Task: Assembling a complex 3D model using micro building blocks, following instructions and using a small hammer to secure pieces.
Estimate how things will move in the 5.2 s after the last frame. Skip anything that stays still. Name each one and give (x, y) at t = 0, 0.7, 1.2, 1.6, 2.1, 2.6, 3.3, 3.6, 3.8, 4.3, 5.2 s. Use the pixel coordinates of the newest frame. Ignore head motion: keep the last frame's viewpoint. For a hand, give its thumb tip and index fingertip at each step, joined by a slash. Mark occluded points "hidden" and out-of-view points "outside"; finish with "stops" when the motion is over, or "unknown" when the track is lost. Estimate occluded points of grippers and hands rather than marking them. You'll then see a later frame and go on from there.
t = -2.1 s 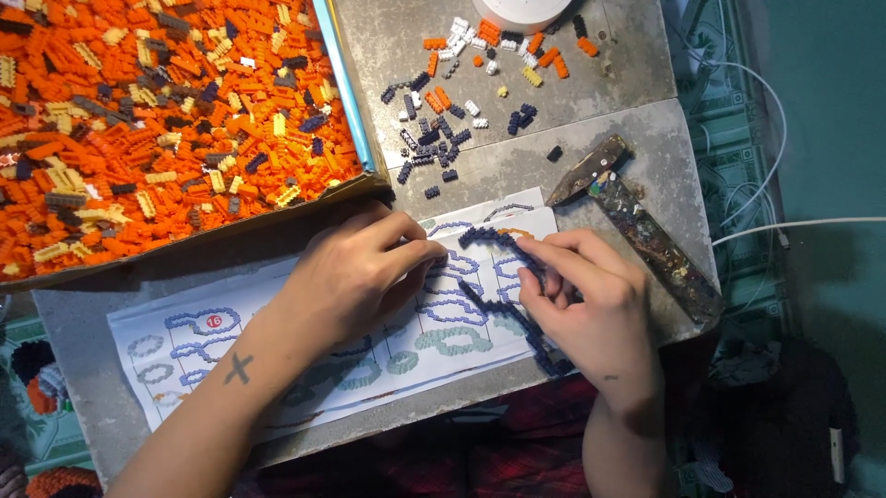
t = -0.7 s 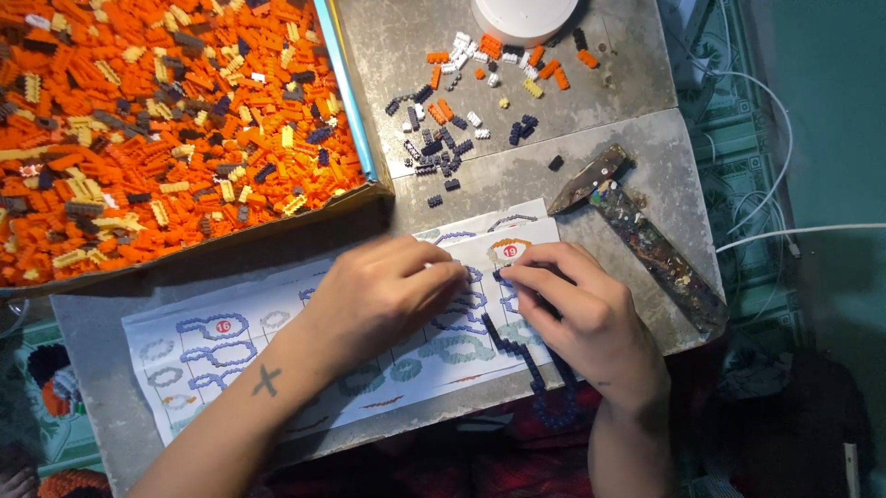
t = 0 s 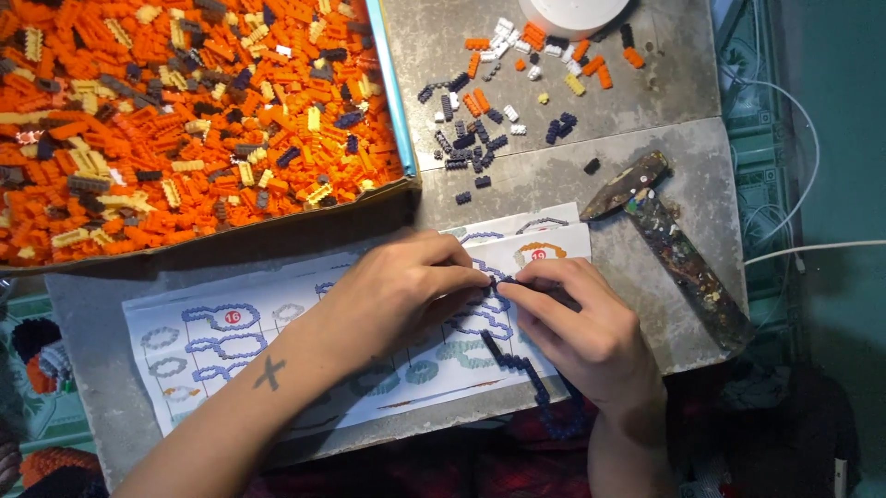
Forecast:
left hand: (463, 297)/(482, 284) (465, 299)/(480, 284) (463, 300)/(481, 284) (466, 295)/(482, 284) (469, 295)/(475, 287) (467, 297)/(479, 283) (476, 297)/(480, 272) (477, 292)/(469, 289) (477, 294)/(475, 283) (473, 298)/(471, 290) (470, 295)/(462, 295)

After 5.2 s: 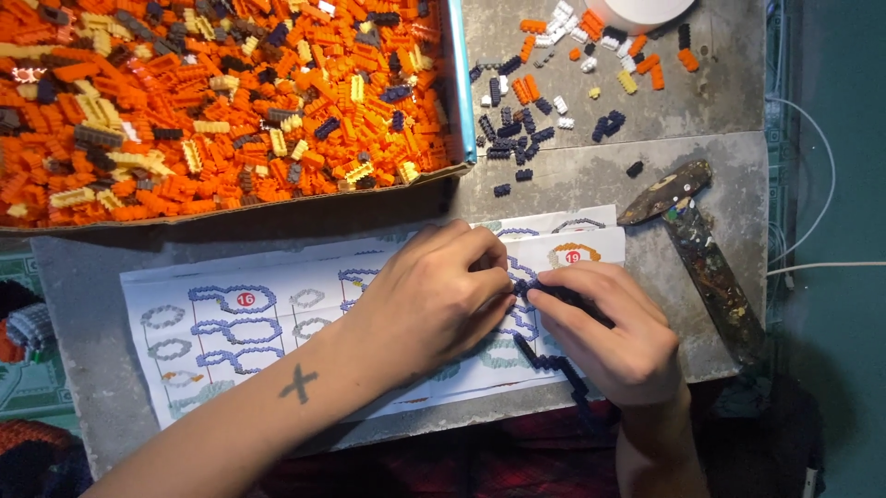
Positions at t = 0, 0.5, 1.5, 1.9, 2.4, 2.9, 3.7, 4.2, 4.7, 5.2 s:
dark blue block loop assembly: (569, 360) (570, 359) (569, 363) (568, 362) (566, 362) (566, 358) (580, 342) (581, 337) (573, 328) (560, 322)
left hand: (502, 294)/(494, 294) (502, 295)/(495, 295) (504, 296)/(494, 293) (504, 296)/(495, 293) (505, 297)/(495, 293) (500, 281)/(498, 282) (499, 276)/(496, 267) (489, 382)/(494, 343) (525, 364)/(524, 308) (507, 324)/(503, 288)
right hand: (538, 316)/(533, 298) (540, 315)/(533, 298) (540, 316)/(537, 299) (539, 318)/(534, 297) (536, 318)/(528, 294) (571, 363)/(585, 318) (583, 371)/(599, 327) (584, 374)/(600, 332) (570, 399)/(596, 348) (555, 411)/(582, 353)

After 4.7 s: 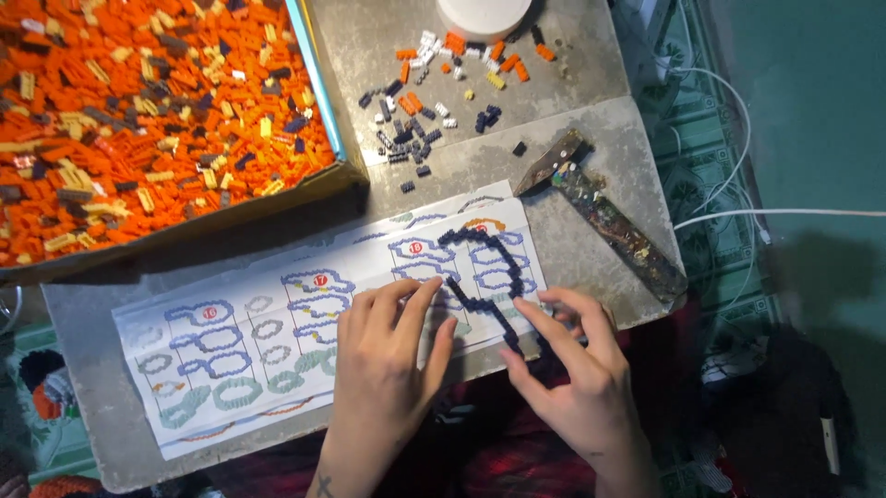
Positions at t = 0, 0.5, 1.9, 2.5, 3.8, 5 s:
dark blue block loop assembly: (501, 296) (497, 297) (461, 284) (468, 287) (444, 273) (444, 273)
left hand: (450, 327)/(436, 278) (425, 295)/(417, 265) (369, 311)/(360, 293) (377, 310)/(366, 294) (374, 344)/(378, 326) (378, 334)/(381, 318)
right hand: (508, 359)/(516, 305) (507, 378)/(514, 317) (463, 245)/(448, 216) (392, 178)/(377, 156) (407, 350)/(408, 323) (413, 347)/(414, 316)

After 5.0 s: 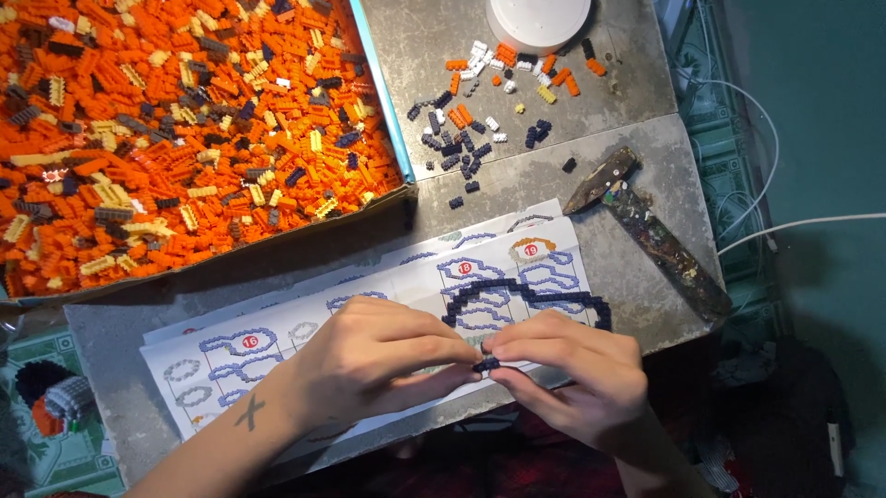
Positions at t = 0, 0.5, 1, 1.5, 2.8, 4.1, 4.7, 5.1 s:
dark blue block loop assembly: (526, 307) (522, 312) (526, 312) (521, 313) (524, 311) (538, 297) stops
small dark blue brick: (489, 364) (462, 346) (450, 336) (449, 336) hidden hidden hidden hidden
left hand: (463, 375)/(468, 360) (423, 346)/(427, 330) (432, 348)/(433, 326) (432, 343)/(433, 326) (445, 327)/(434, 310) (446, 323)/(451, 310) (449, 317)/(448, 305) (449, 315)/(456, 300)
right hand: (491, 384)/(497, 354) (475, 364)/(472, 347) (467, 357)/(460, 343) (465, 359)/(456, 342) (558, 353)/(560, 297) (579, 324)/(585, 290) (578, 324)/(581, 287) (573, 323)/(577, 291)

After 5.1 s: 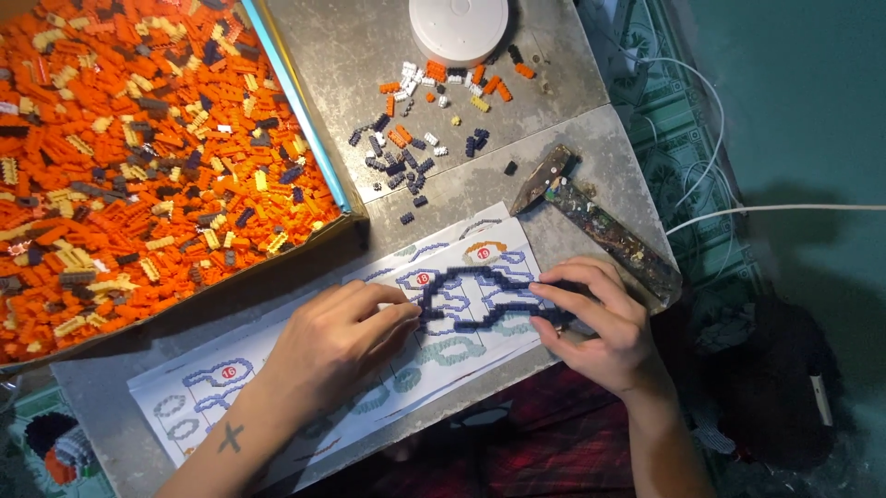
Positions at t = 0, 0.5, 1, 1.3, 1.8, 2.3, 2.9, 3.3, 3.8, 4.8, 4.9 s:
dark blue block loop assembly: (496, 297) (485, 304) (479, 312) (476, 317) (476, 326) (477, 288) (482, 297) (480, 295) stops
small dark blue brick: hidden hidden hidden hidden hidden (546, 311) (451, 356) stops
left hand: (409, 329)/(414, 314) (413, 332)/(410, 324) (405, 335)/(394, 329) (397, 339)/(397, 324) (405, 342)/(397, 327) (422, 355)/(420, 339) (427, 372)/(434, 350) (430, 371)/(432, 351) (432, 369)/(432, 351) (433, 372)/(428, 359) (437, 369)/(424, 359)
right hand: (535, 321)/(533, 290) (496, 292)/(483, 264) (424, 183)/(406, 164) (415, 178)/(411, 168) (490, 252)/(483, 229) (549, 326)/(554, 301) (460, 377)/(460, 364) (459, 375)/(460, 360) stops

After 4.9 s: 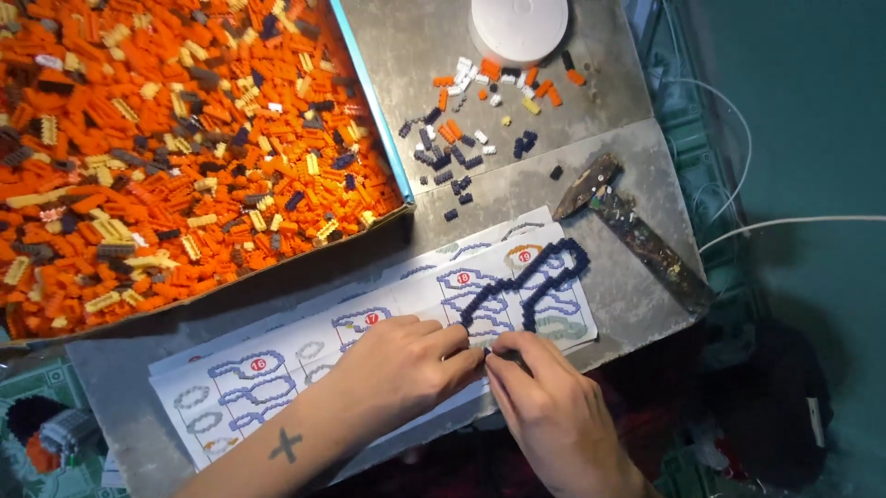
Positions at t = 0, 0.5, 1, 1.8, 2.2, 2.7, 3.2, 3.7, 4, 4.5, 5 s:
dark blue block loop assembly: (521, 290) (514, 333) (501, 378) (505, 372) (517, 361) (526, 325) (537, 328) (534, 330) (531, 329) (523, 336) (518, 334)
small dark blue brick: hidden hidden (472, 187) hidden hidden hidden (476, 349) (477, 349) (472, 349) hidden hidden
left hand: (477, 370)/(462, 359) (447, 342)/(445, 323) (443, 344)/(448, 326) (443, 336)/(452, 327) (450, 338)/(454, 325) (461, 350)/(450, 340) (456, 352)/(450, 342) (457, 349)/(450, 343) (459, 351)/(449, 343) (455, 351)/(455, 338) (446, 356)/(446, 343)
right hand: (495, 378)/(492, 361) (544, 291)/(530, 261) (482, 202)/(484, 198) (567, 330)/(570, 314) (571, 325)/(567, 307) (512, 366)/(514, 353) (485, 370)/(486, 357) (489, 371)/(484, 356) (478, 372)/(479, 356) (511, 390)/(511, 353) (517, 389)/(509, 367)

